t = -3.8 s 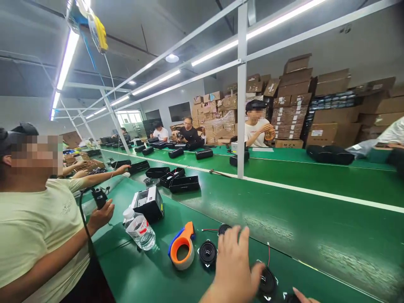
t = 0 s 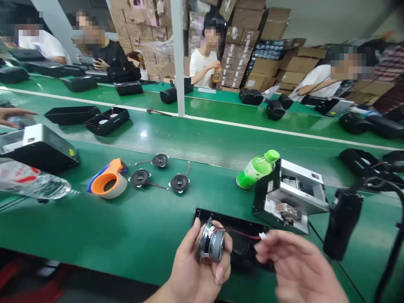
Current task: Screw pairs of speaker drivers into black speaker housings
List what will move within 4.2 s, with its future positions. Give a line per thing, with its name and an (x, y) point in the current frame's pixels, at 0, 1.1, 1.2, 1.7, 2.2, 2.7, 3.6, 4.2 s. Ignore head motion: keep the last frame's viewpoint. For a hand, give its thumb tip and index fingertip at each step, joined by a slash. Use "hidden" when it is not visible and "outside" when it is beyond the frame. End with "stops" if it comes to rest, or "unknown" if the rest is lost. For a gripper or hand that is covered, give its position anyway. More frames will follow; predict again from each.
round speaker driver with red wire: (211, 242) (247, 244) (242, 240) (240, 242) (239, 241) (237, 239) (241, 239) (241, 238)
round speaker driver with red wire: (179, 183) (179, 183) (179, 183) (182, 183) (171, 213) (175, 215) (215, 235) (213, 235)
left hand: (203, 219)/(223, 229) (213, 255)/(205, 203) (211, 256)/(203, 205) (190, 185)/(185, 176) (172, 214)/(173, 196) (179, 221)/(184, 210) (215, 243)/(218, 227) (205, 241)/(215, 228)
right hand: (286, 296)/(271, 239) (256, 251)/(248, 236) (250, 251)/(241, 234) (249, 252)/(239, 236) (246, 245)/(235, 238) (240, 237)/(240, 239) (248, 238)/(240, 243) (247, 237)/(239, 243)

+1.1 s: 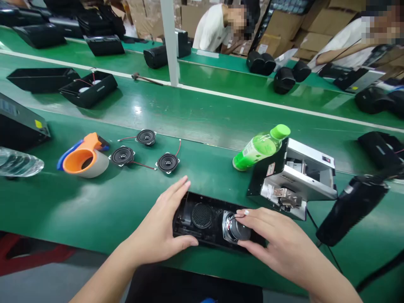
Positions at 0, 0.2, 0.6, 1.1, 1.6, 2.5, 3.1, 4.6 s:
round speaker driver with red wire: (235, 227) (230, 222) (228, 223) (227, 224) (226, 222) stops
round speaker driver with red wire: (168, 162) (168, 162) (171, 163) (156, 194) (161, 196) (203, 216) stops
left hand: (197, 238)/(191, 186) (195, 238)/(190, 187) (179, 165)/(174, 155) (157, 196)/(157, 177) (165, 202)/(171, 191) (202, 224)/(207, 209) (192, 222)/(203, 209) (192, 221)/(203, 213)
right hand: (244, 235)/(237, 220) (238, 232)/(230, 217) (237, 233)/(228, 218) (234, 228)/(223, 221) (229, 220)/(228, 222) (236, 221)/(228, 225) (236, 220)/(227, 225) (233, 231)/(225, 230)

